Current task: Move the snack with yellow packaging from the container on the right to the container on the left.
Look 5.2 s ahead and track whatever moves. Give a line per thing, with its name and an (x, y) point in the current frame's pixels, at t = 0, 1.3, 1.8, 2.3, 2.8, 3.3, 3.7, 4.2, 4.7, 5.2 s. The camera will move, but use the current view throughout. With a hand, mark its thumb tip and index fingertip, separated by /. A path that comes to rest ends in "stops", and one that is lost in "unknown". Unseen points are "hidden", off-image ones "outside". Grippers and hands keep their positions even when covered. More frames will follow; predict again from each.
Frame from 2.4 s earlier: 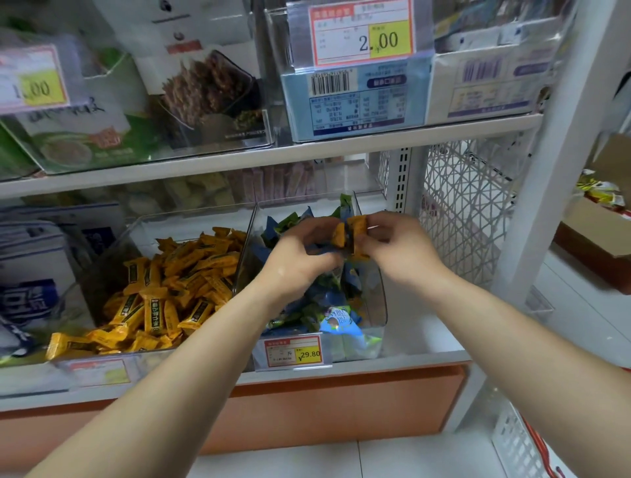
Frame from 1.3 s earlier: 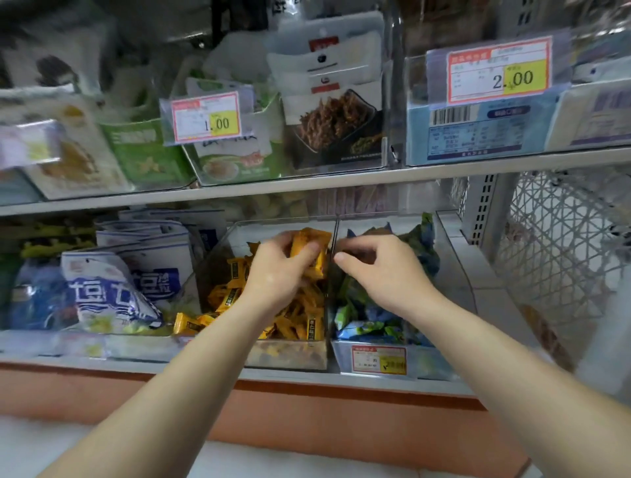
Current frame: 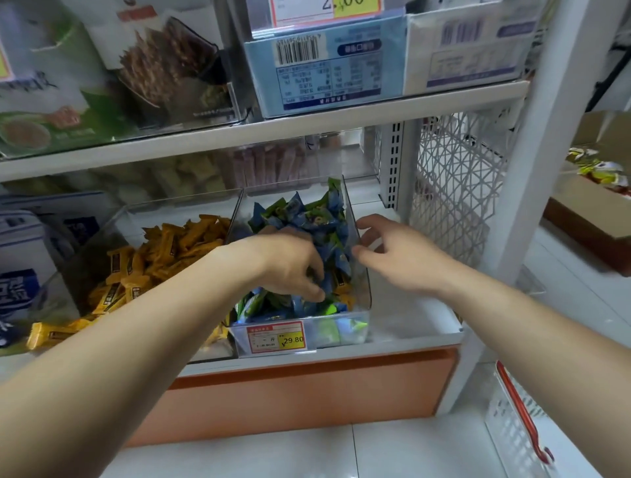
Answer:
yellow snack packet: (343, 295) (345, 292) (347, 286) (351, 299) (339, 238) (315, 227) (319, 225) (344, 208) (268, 231) (159, 226)
yellow snack packet: hidden hidden hidden hidden hidden (292, 215) (290, 226) (305, 222) (229, 227) (141, 244)
left hand: (325, 292)/(318, 281) (353, 308)/(354, 271) (355, 310)/(355, 279) (352, 309)/(355, 284) (336, 227)/(327, 205) (304, 228)/(308, 211) (296, 228)/(302, 211) (311, 216)/(314, 207) (251, 227)/(242, 218) (143, 244)/(138, 231)
right hand: (350, 244)/(354, 218) (350, 245)/(353, 224) (349, 245)/(352, 226) (349, 246)/(353, 226) (345, 232)/(349, 188) (293, 236)/(293, 206) (304, 224)/(311, 220) (328, 205)/(338, 208) (251, 200)/(255, 214) (153, 221)/(158, 214)

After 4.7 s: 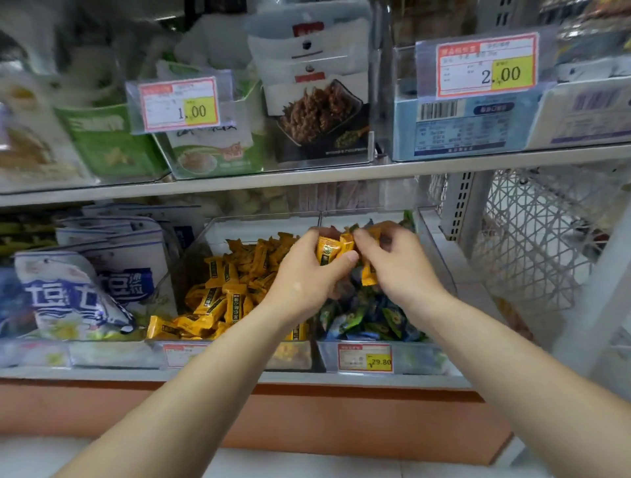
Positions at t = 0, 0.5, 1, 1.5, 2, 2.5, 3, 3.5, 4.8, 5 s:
yellow snack packet: (370, 256) (262, 241) hidden hidden hidden hidden hidden hidden hidden hidden
yellow snack packet: (332, 249) (237, 255) hidden hidden hidden hidden hidden hidden hidden hidden
yellow snack packet: hidden hidden hidden hidden hidden hidden hidden (377, 276) (345, 251) (282, 243)
left hand: (354, 251)/(343, 242) (240, 255)/(234, 243) (283, 284)/(283, 251) (306, 249)/(298, 227) (429, 302)/(426, 276) (383, 322)/(389, 309) (391, 283)/(382, 285) (380, 277)/(380, 263) (360, 261)/(353, 242) (286, 248)/(285, 231)
right hand: (357, 227)/(355, 239) (255, 236)/(259, 231) (316, 282)/(315, 267) (421, 270)/(417, 249) (429, 293)/(423, 257) (434, 293)/(427, 267) (433, 293)/(426, 267) (431, 292)/(426, 266) (359, 253)/(367, 219) (369, 258)/(367, 239)

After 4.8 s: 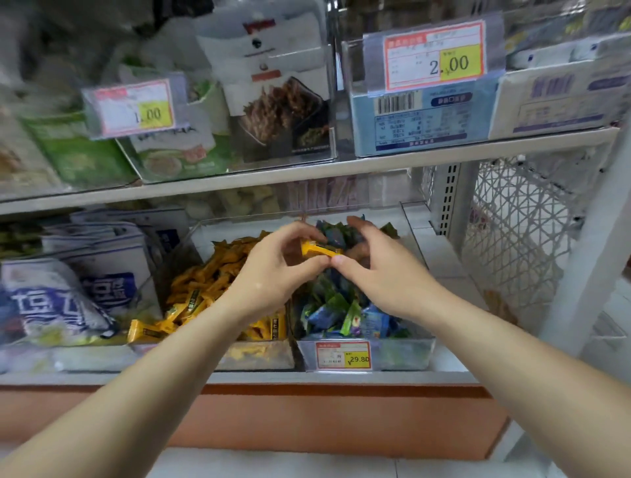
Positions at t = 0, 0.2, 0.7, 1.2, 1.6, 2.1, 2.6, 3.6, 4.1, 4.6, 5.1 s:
yellow snack packet: (318, 249) (259, 243) hidden hidden hidden hidden hidden hidden hidden hidden hidden
yellow snack packet: hidden hidden hidden hidden (362, 254) (366, 254) (317, 247) hidden hidden hidden hidden
left hand: (332, 258)/(326, 240) (263, 248)/(262, 231) (367, 256)/(366, 241) (361, 243)/(362, 242) (357, 263)/(369, 249) (375, 256)/(374, 248) (312, 253)/(314, 238) (299, 288)/(296, 267) (298, 289)/(292, 259) stops
right hand: (332, 250)/(342, 216) (345, 256)/(344, 237) (409, 265)/(400, 237) (410, 265)/(402, 244) (412, 265)/(405, 248) (406, 264)/(404, 225) (322, 257)/(328, 254) (349, 306)/(348, 299) (319, 339)/(319, 322) (335, 277)/(332, 272) (310, 319)/(326, 315)

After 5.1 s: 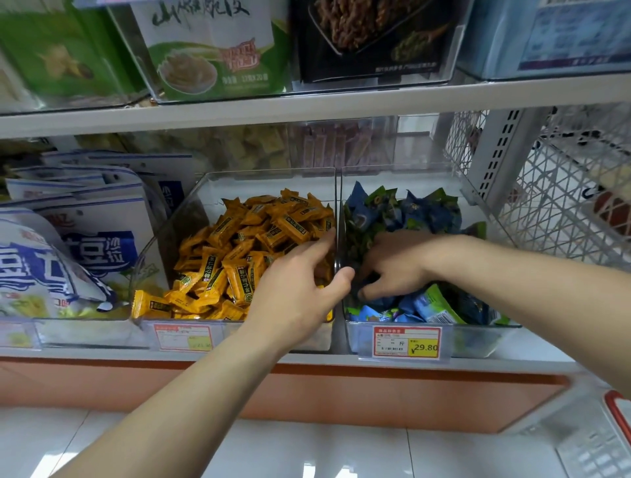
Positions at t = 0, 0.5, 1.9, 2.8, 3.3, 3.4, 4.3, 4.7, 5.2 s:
yellow snack packet: hidden (368, 278) hidden (356, 285) (354, 280) (356, 269) hidden hidden hidden
yellow snack packet: hidden hidden hidden hidden hidden hidden (364, 286) (357, 291) (343, 259)
left hand: (348, 264)/(339, 223) (351, 269)/(344, 228) (346, 268)/(337, 223) (349, 270)/(338, 224) (349, 272)/(341, 226) (349, 271)/(342, 225) (287, 222)/(267, 190) (345, 255)/(330, 246) (337, 256)/(331, 248)
right hand: (353, 296)/(364, 291) (390, 271)/(390, 276) (340, 295)/(346, 264) (361, 306)/(346, 281) (344, 296)/(346, 277) (347, 281)/(343, 273) (366, 224)/(357, 228) (353, 292)/(351, 286) (357, 267)/(357, 266)

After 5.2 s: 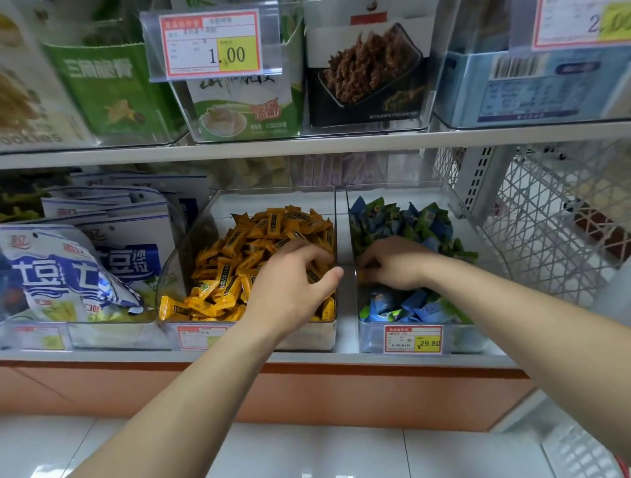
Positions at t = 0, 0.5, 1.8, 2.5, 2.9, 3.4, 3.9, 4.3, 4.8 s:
yellow snack packet: (343, 267) (325, 225) hidden hidden hidden hidden hidden hidden hidden
yellow snack packet: hidden hidden (354, 239) (349, 232) (296, 227) hidden hidden hidden hidden
left hand: (339, 265)/(333, 258) (328, 227)/(327, 212) (357, 279)/(342, 238) (358, 247)/(348, 218) (303, 231)/(300, 221) (351, 279)/(338, 239) stops
right hand: (355, 275)/(355, 274) (380, 215)/(382, 220) (350, 257)/(352, 235) (360, 222)/(359, 208) (374, 234)/(371, 227) (359, 317)/(345, 300) (349, 271)/(345, 261) (351, 295)/(364, 280) (376, 291)/(360, 277)

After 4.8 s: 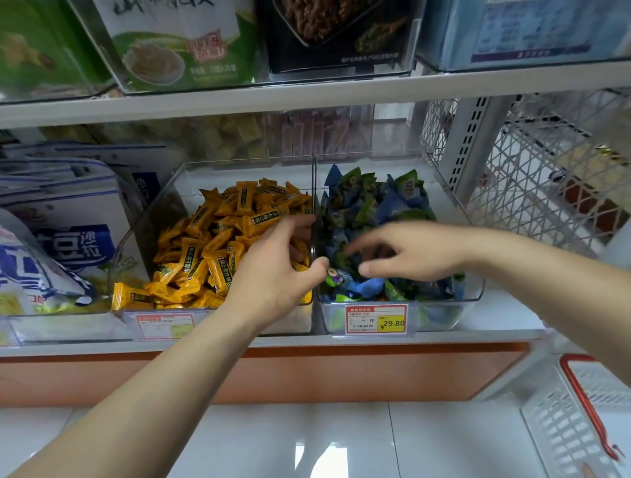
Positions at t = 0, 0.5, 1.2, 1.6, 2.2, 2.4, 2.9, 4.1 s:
yellow snack packet: hidden hidden (360, 288) (351, 222) hidden hidden hidden hidden
left hand: (326, 257)/(314, 215) (327, 257)/(314, 213) (326, 257)/(314, 212) (347, 241)/(334, 199) (321, 231)/(297, 194) (321, 238)/(307, 214) stops
right hand: (356, 269)/(339, 255) (381, 273)/(372, 289) (362, 289)/(361, 288) (355, 220)/(352, 215) (363, 216)/(359, 200) (328, 201)/(330, 165) (346, 248)/(330, 241) (340, 244)/(336, 228)

